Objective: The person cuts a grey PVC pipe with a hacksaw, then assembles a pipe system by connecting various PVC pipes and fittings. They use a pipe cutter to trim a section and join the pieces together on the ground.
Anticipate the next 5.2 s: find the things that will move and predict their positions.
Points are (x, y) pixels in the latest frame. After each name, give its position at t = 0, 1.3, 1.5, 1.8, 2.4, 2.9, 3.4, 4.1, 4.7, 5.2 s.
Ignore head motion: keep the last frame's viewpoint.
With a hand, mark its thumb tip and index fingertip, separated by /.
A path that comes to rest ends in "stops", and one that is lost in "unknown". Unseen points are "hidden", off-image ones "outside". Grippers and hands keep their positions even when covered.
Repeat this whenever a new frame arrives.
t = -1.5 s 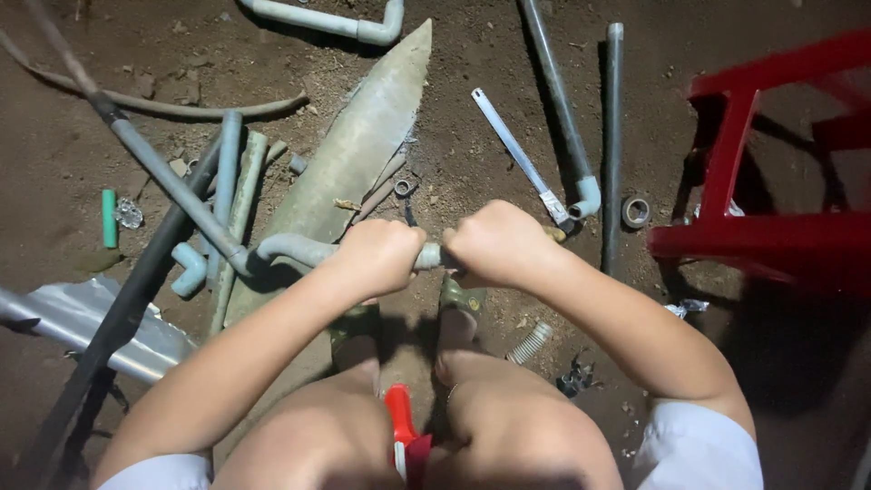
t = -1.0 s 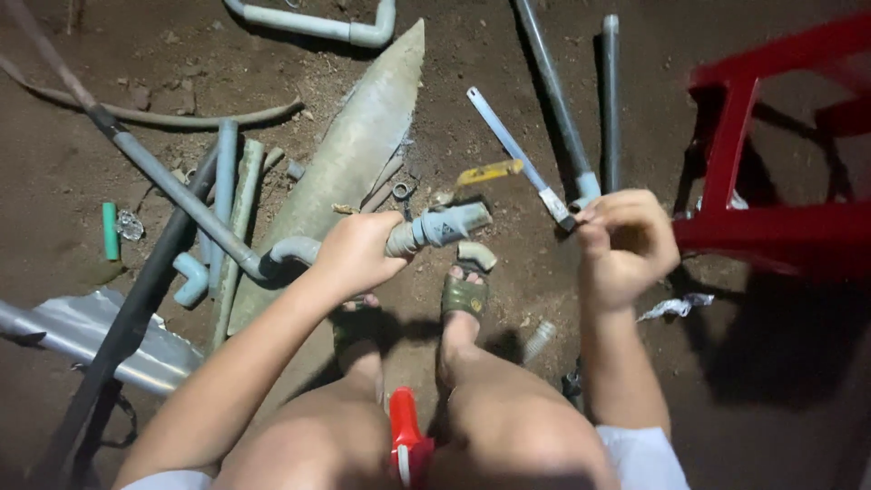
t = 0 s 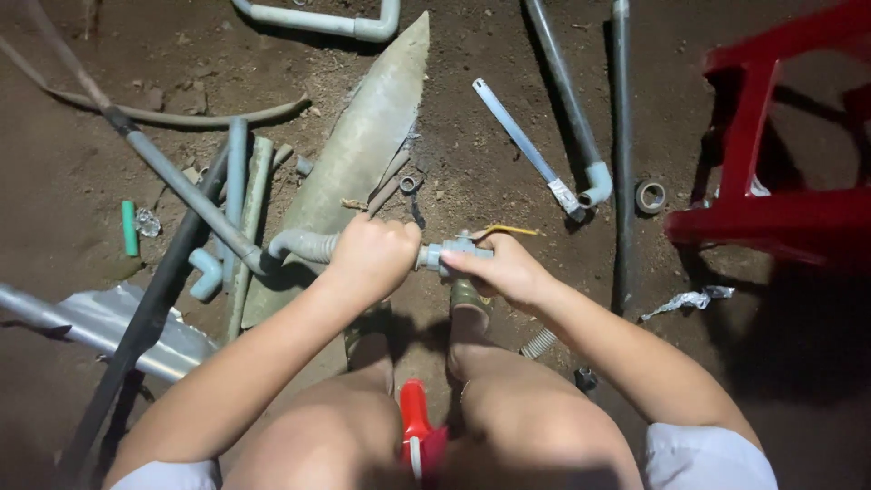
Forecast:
grey valve with yellow handle: (460, 255) (452, 243) (451, 244) (452, 242) (447, 249) (463, 218) (468, 226) (463, 230) (463, 274) (448, 222)
grey corrugated hose joined to a pipe: (295, 242) (296, 239) (302, 231) (301, 234) (293, 254) (297, 231) (294, 236) (299, 239) (277, 254) (307, 235)
left hand: (401, 241)/(402, 241) (391, 255)/(391, 228) (392, 242)/(395, 222) (399, 249)/(400, 224) (396, 229)/(399, 229) (424, 237)/(424, 205) (421, 250)/(415, 224) (407, 257)/(403, 226) (415, 288)/(410, 264) (409, 250)/(408, 215)
right hand: (436, 260)/(455, 263) (447, 251)/(446, 224) (446, 272)/(448, 223) (448, 271)/(449, 214) (440, 217)/(444, 251) (463, 190)/(471, 220) (463, 230)/(460, 207) (440, 242)/(444, 219) (458, 290)/(453, 250) (432, 231)/(445, 198)

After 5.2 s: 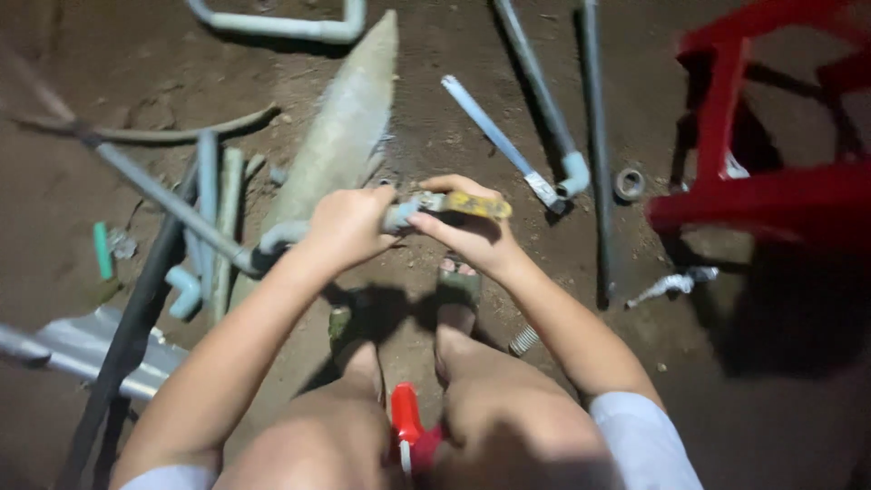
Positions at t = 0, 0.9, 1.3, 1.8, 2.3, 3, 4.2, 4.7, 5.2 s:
grey valve with yellow handle: (423, 208) (444, 202) (434, 202) (448, 212) (461, 211) (552, 202) (410, 143) (472, 170) (442, 199)
grey corrugated hose joined to a pipe: (283, 234) (295, 231) (293, 234) (293, 232) (287, 225) (263, 232) (247, 230) (269, 231) (271, 240)
left hand: (389, 241)/(386, 205) (410, 234)/(415, 194) (408, 233)/(410, 193) (407, 241)/(414, 200) (410, 240)/(418, 202) (379, 240)/(367, 209) (342, 207)/(330, 172) (377, 230)/(370, 195) (393, 245)/(375, 222)
right hand: (408, 218)/(419, 184) (457, 219)/(473, 163) (466, 221)/(478, 176) (456, 219)/(456, 186) (470, 220)/(468, 196) (582, 177)/(570, 167) (396, 172)/(375, 153) (485, 164)/(482, 145) (452, 206)/(465, 171)

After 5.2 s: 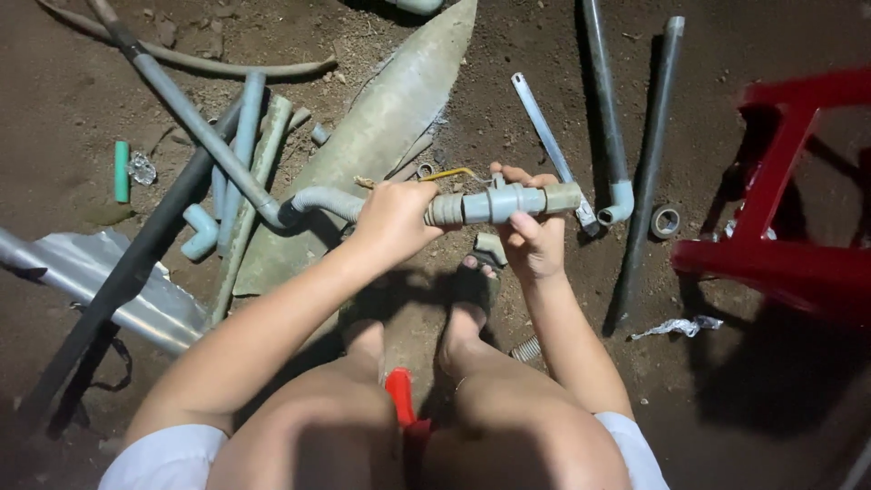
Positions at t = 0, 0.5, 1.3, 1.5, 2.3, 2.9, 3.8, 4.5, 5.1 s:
grey valve with yellow handle: (506, 204) (493, 217) (482, 218) (482, 246) (455, 243) (441, 224) (445, 198) (466, 192) (468, 209)
grey corrugated hose joined to a pipe: (323, 199) (305, 207) (297, 210) (306, 215) (327, 198) (324, 203) (324, 180) (331, 194) (343, 193)
left hand: (438, 234)/(427, 208) (420, 215)/(420, 211) (414, 235)/(408, 212) (419, 257)/(419, 230) (418, 212)/(415, 217) (401, 207)/(401, 203) (409, 180)/(409, 180) (445, 216)/(428, 180) (444, 234)/(431, 198)
right hand: (516, 214)/(535, 183) (490, 237)/(519, 203) (518, 259)/(532, 184) (508, 259)/(518, 238) (479, 274)/(485, 252) (475, 220)/(472, 215) (466, 219)/(473, 200) (619, 209)/(656, 177) (731, 254)/(688, 203)

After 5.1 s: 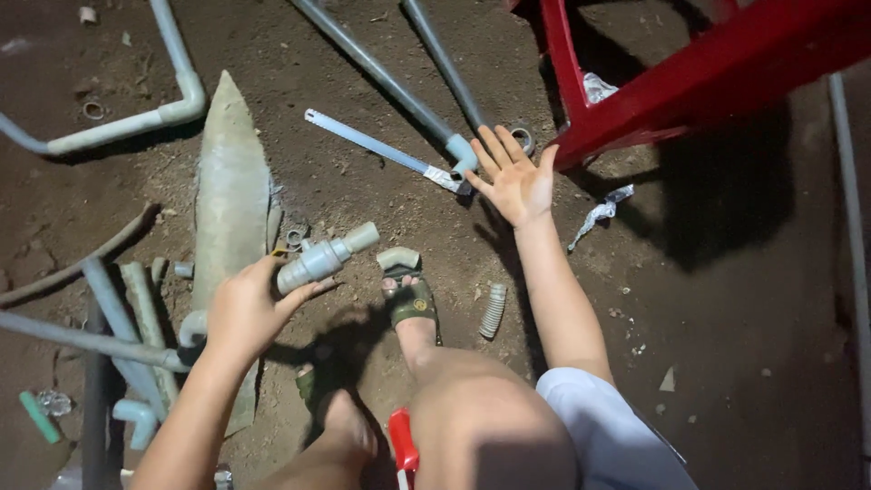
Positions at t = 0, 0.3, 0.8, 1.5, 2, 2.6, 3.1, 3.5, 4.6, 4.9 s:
grey valve with yellow handle: (323, 259) (326, 261) (330, 265) (269, 245) (136, 323) (93, 367) (108, 370) (121, 360) (129, 335) (160, 307)
grey corrugated hose joined to a pipe: (192, 327) (194, 322) (202, 322) (145, 361) outside outside outside outside outside (26, 424)
dark grey pipe with pale end: (470, 109) (470, 109) (478, 123) (473, 119) (343, 163) (349, 241) (359, 239) (361, 230) (384, 205) (356, 108)
left hand: (314, 293)/(284, 273) (314, 295)/(285, 275) (321, 296)/(292, 275) (262, 277)/(228, 267) (132, 348)/(68, 355) (94, 376)/(32, 387) (100, 378)/(45, 395) (105, 377)/(53, 387) (123, 358)/(78, 359) (167, 342)/(115, 336)
right hand: (559, 141)/(500, 125) (545, 139)/(520, 143) (520, 160)/(526, 158) (484, 157)/(497, 153) (464, 198)/(462, 171) (469, 197)/(469, 185) (471, 176)/(472, 179) (467, 179)/(467, 169) (495, 175)/(487, 163) (385, 152)/(408, 152)

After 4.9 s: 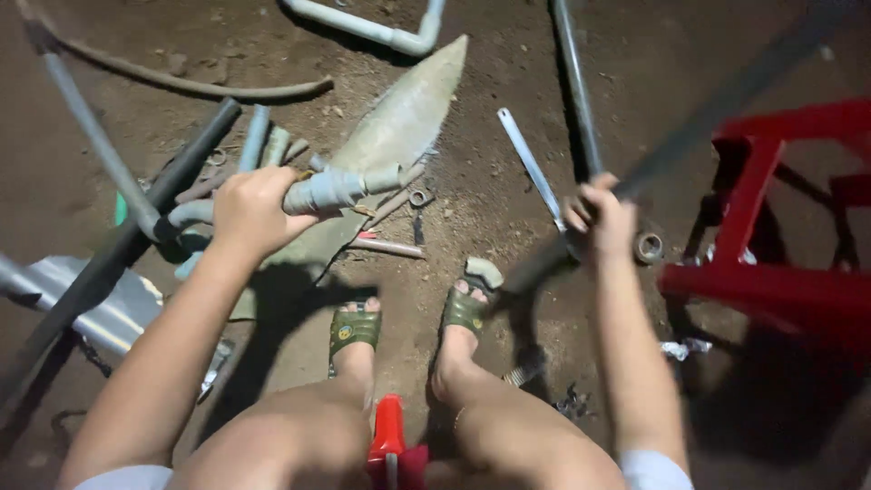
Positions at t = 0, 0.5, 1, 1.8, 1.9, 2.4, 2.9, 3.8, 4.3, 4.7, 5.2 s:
grey valve with yellow handle: (335, 189) (377, 215) (383, 229) (392, 227) (390, 229) (293, 229) (270, 195) (278, 185) (269, 179) stops
grey corrugated hose joined to a pipe: (193, 212) (242, 217) (245, 225) (244, 226) (243, 225) (138, 251) (128, 243) (147, 232) (149, 216) stops
dark grey pipe with pale end: (660, 157) (624, 169) (643, 175) (637, 178) (639, 180) (615, 158) (605, 154) (612, 155) (594, 140) (596, 150) (614, 174)
long dark grey pipe: (109, 252) (109, 252) (109, 252) (109, 252) (109, 252) (109, 252) (109, 252) (109, 252) (109, 252) outside outside
left hand: (317, 219)/(294, 189) (363, 239)/(345, 208) (358, 254)/(352, 213) (359, 257)/(354, 216) (360, 255)/(354, 218) (273, 251)/(250, 239) (260, 217)/(229, 211) (247, 196)/(245, 196) (131, 249)/(77, 232) (11, 343)/(17, 346) (264, 425)/(273, 382)
right hand: (588, 189)/(605, 201) (590, 162)/(591, 177) (598, 162)/(598, 176) (594, 166)/(597, 183) (592, 166)/(593, 183) (577, 181)/(579, 192) (577, 204)/(605, 196) (607, 215)/(625, 209) (574, 202)/(583, 193) (573, 198)/(583, 197) (594, 221)/(576, 223)

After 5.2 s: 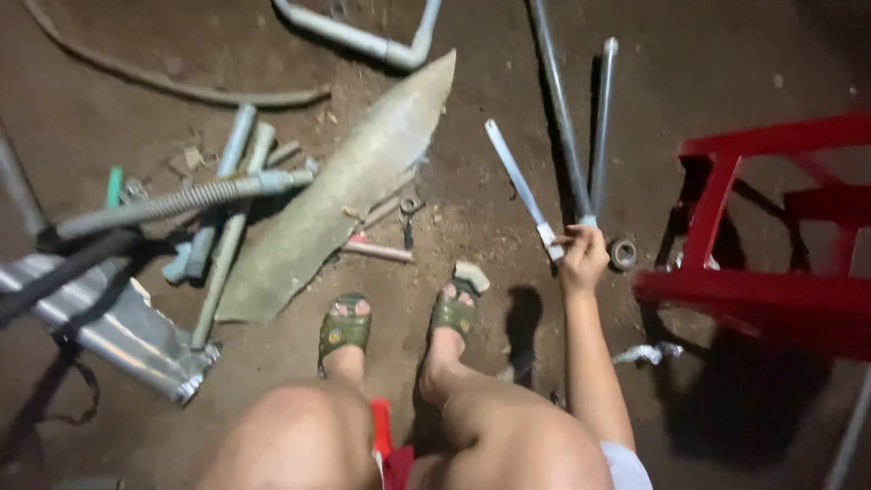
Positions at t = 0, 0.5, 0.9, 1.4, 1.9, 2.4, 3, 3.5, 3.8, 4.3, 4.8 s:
grey valve with yellow handle: (272, 182) (272, 182) (272, 182) (283, 205) (351, 209) (354, 243) (355, 242) (346, 250) (338, 255) (215, 203) (181, 208)
grey corrugated hose joined to a pipe: (143, 210) (143, 210) (143, 210) (132, 241) (221, 211) (213, 242) (205, 252) (206, 256) (201, 266) (107, 264) (74, 250)
dark grey pipe with pale end: (597, 184) (591, 167) stops
long dark grey pipe: (41, 286) (33, 167) (474, 206) (539, 194) (557, 204) (582, 186) (583, 188) (607, 159) (566, 136) (444, 94) (514, 185)
left hand: (270, 431)/(273, 389) (145, 273)/(123, 252) (372, 200)/(364, 177) (286, 213)/(282, 187) (364, 225)/(356, 193) (377, 256)/(366, 229) (376, 252)/(363, 228) (364, 257)/(347, 239) (350, 264)/(337, 247) (244, 213)/(230, 185) (218, 213)/(194, 188)
right hand: (583, 226)/(566, 228) (476, 208)/(495, 171) (460, 191)/(445, 191) (503, 184)/(503, 190) (549, 193)/(528, 192) (546, 174)/(540, 193) (542, 175)/(542, 194) (522, 163)/(522, 188) (516, 151)/(521, 173) (555, 181)/(557, 148) (605, 189)/(613, 193)

